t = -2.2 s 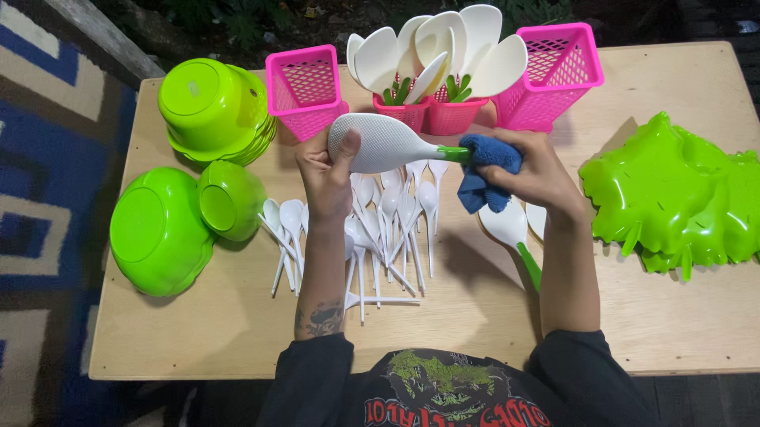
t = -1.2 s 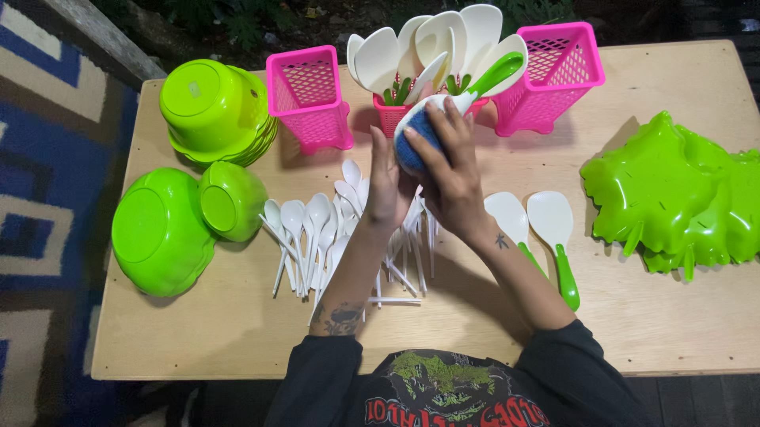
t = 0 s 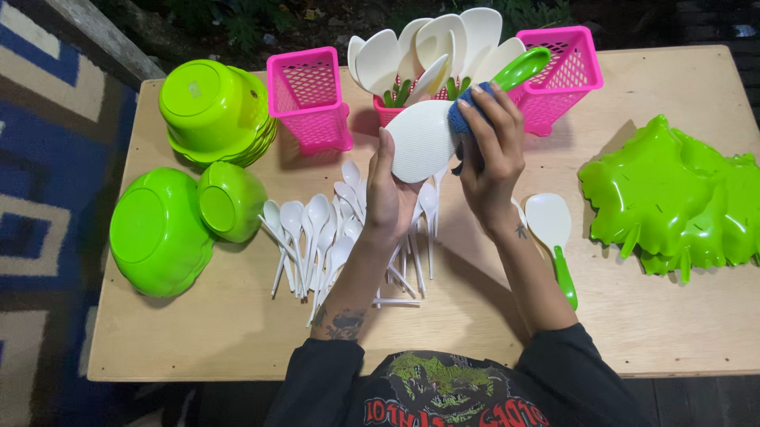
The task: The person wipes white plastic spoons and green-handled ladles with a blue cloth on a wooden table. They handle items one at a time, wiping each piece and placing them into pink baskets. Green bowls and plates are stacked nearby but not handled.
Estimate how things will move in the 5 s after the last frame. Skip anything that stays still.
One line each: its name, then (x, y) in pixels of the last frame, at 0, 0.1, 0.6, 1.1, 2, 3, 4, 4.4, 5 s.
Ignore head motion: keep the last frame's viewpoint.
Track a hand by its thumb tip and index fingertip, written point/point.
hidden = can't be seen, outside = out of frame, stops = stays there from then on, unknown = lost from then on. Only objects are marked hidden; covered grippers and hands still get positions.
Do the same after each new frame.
white rice paddle with green handle: (445, 127) (445, 112) (462, 110) (443, 135) (437, 132) (396, 150) (427, 162) (435, 145) (441, 113)
blue cloth: (467, 111) (437, 132) (423, 129) (451, 123) (463, 118) (443, 167) (472, 174) (505, 144) (413, 146)
left hand: (380, 134)/(417, 115) (383, 134)/(421, 116) (380, 143)/(425, 126) (398, 149)/(436, 139) (358, 149)/(398, 141) (320, 160)/(340, 151) (373, 159)/(405, 136) (398, 138)/(418, 124) (351, 132)/(413, 102)
right hand: (467, 132)/(464, 103) (437, 152)/(436, 127) (420, 153)/(419, 132) (452, 139)/(452, 114) (463, 134)/(465, 108) (434, 159)/(431, 129) (458, 183)/(465, 146) (499, 127)/(502, 100) (399, 174)/(403, 141)

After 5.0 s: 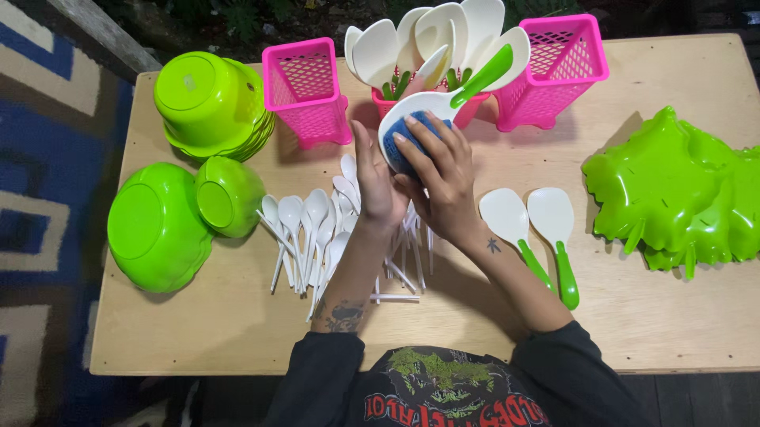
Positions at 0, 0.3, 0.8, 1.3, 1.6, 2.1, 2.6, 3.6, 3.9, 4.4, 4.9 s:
white rice paddle with green handle: (441, 106) (459, 107) (428, 121) (419, 137) (416, 146) (419, 156) (412, 114) (433, 97) (441, 81) (458, 83) (447, 105)
blue cloth: (412, 140) (419, 134) (459, 128) (452, 133) (440, 143) (465, 152) (454, 159) (459, 57) (435, 106) (440, 105) (494, 83)
left hand: (349, 126)/(411, 94) (382, 124)/(426, 112) (337, 140)/(393, 114) (328, 145)/(349, 135) (357, 149)/(383, 147) (350, 152)/(384, 134) (433, 137)/(433, 113) (433, 145)/(441, 111) (430, 152)/(430, 130) (439, 164)/(429, 142) (448, 142)/(448, 113)
right hand: (398, 169)/(401, 135) (415, 160)/(412, 131) (464, 136)/(458, 120) (448, 142)/(439, 128) (433, 156)/(434, 132) (458, 141)/(465, 123) (454, 122)/(452, 126) (441, 98)/(461, 52) (434, 130)/(421, 108) (431, 137)/(423, 105) (482, 76)/(500, 45)

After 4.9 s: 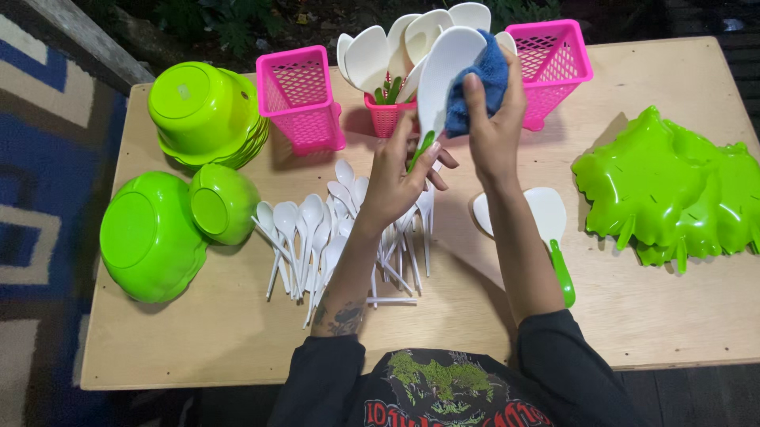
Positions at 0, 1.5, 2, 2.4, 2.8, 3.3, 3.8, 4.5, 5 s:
white rice paddle with green handle: (486, 218) (486, 218) (486, 218) (486, 218) (486, 218) (486, 218) (578, 196) (501, 99) (456, 83)
blue cloth: (479, 85) (473, 177) (539, 142) (539, 138) (544, 139) (571, 161) (571, 170) (495, 100) (438, 98)
left hand: (435, 143)/(435, 116) (412, 37)/(410, 31) outside/(442, 5) (442, 15)/(437, 2) (456, 44)/outside (515, 203)/(507, 163) (498, 218)/(491, 188) (417, 115)/(442, 103) (378, 118)/(419, 100)
right hand: (466, 78)/(483, 48) (459, 187)/(460, 159) (524, 151)/(534, 125) (522, 145)/(532, 115) (527, 146)/(536, 119) (562, 157)/(573, 142) (562, 167)/(571, 149) (475, 123)/(495, 77) (428, 128)/(429, 88)

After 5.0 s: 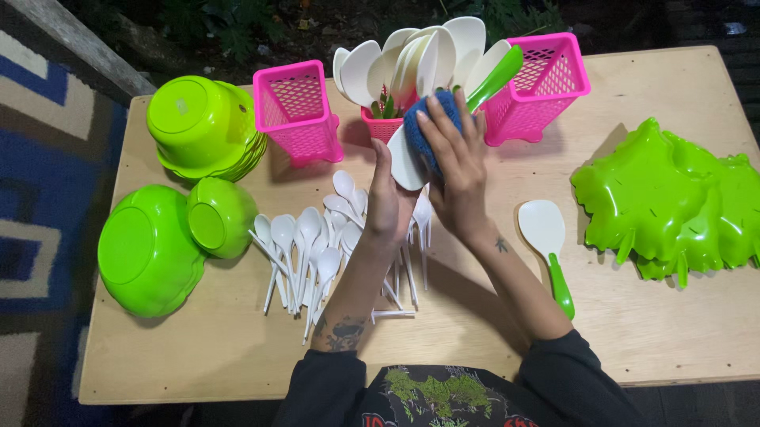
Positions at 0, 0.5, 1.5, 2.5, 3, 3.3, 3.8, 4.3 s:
white rice paddle with green handle: (433, 136) (435, 146) (398, 164) (385, 160) (366, 111) (435, 124) (480, 139) (466, 111)
blue cloth: (430, 128) (415, 141) (412, 155) (483, 184) (472, 191) (461, 158) (455, 144) (453, 126)
left hand: (371, 146)/(413, 125) (359, 148)/(406, 136) (342, 157)/(367, 170) (295, 159)/(333, 130) (376, 141)/(405, 143) (426, 167)/(443, 179) (438, 206)/(446, 208) (438, 177)/(440, 195)
right hand: (421, 155)/(420, 120) (409, 170)/(403, 136) (399, 172)/(404, 132) (463, 185)/(458, 173) (458, 186)/(455, 164) (450, 175)/(458, 144) (441, 171)/(447, 132) (457, 157)/(453, 123)

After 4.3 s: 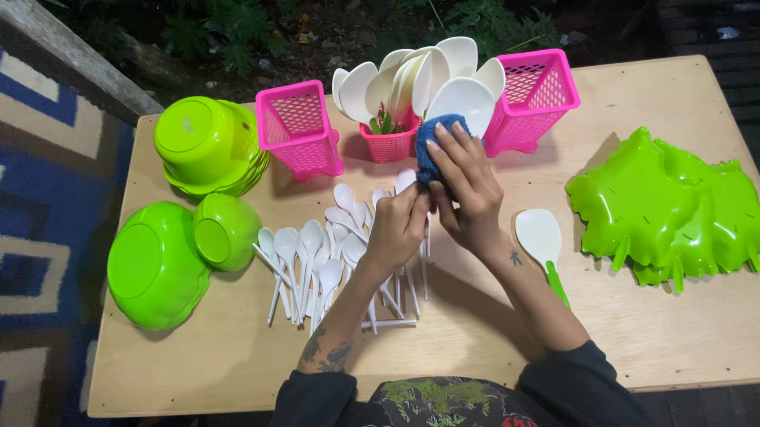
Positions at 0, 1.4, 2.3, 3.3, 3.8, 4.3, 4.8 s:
white rice paddle with green handle: (451, 128) (444, 132) (401, 148) (459, 143) (495, 128) (397, 191) (435, 171)
blue cloth: (437, 145) (459, 162) (422, 174) (427, 209) (340, 183) (433, 161) (421, 168)
left hand: (425, 192)/(429, 209) (433, 187)/(431, 152) (415, 165)/(422, 154) (429, 200)/(427, 188) (348, 174)/(330, 158) (454, 196)/(444, 157) (444, 195)/(409, 134)
right hand: (443, 173)/(437, 142) (447, 158)/(464, 125) (407, 183)/(413, 138) (488, 120)/(507, 85) (555, 99)/(561, 87) (444, 165)/(444, 143) (442, 166)/(428, 152)

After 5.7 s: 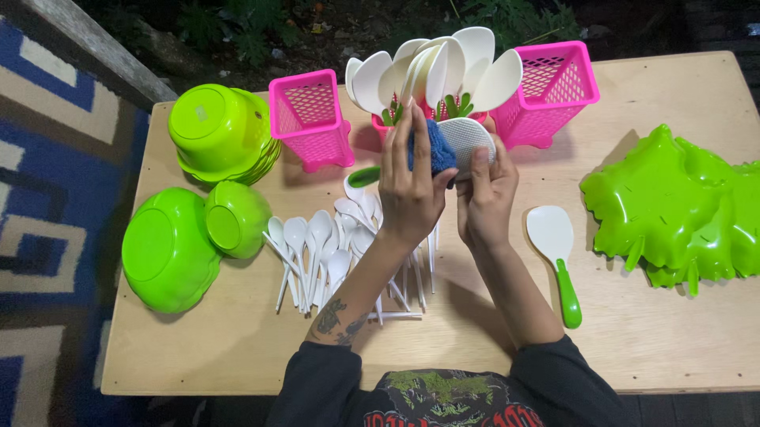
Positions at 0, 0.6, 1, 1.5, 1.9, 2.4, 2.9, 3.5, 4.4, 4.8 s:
white rice paddle with green handle: (451, 152) (452, 146) (439, 156) (447, 148) (438, 160) (437, 161) (468, 163) (478, 154) (427, 185) (435, 180)
blue cloth: (431, 147) (413, 199) (414, 212) (422, 182) (410, 181) (415, 193) (429, 222) (423, 234) (399, 166) (371, 144)
left hand: (461, 167)/(414, 112) (423, 205)/(419, 176) (414, 191)/(429, 202) (442, 185)/(416, 171) (423, 173)/(399, 152) (429, 181)/(414, 169) (442, 215)/(433, 204) (434, 234)/(422, 221) (413, 147)/(407, 158) (386, 139)/(356, 128)
right hand: (482, 146)/(467, 133) (508, 101)/(497, 99) (483, 105)/(472, 104) (464, 128)/(462, 97) (451, 150)/(445, 131) (450, 149)/(452, 129) (485, 123)/(494, 103) (501, 109)/(509, 89) (437, 140)/(438, 145) (454, 131)/(451, 137)

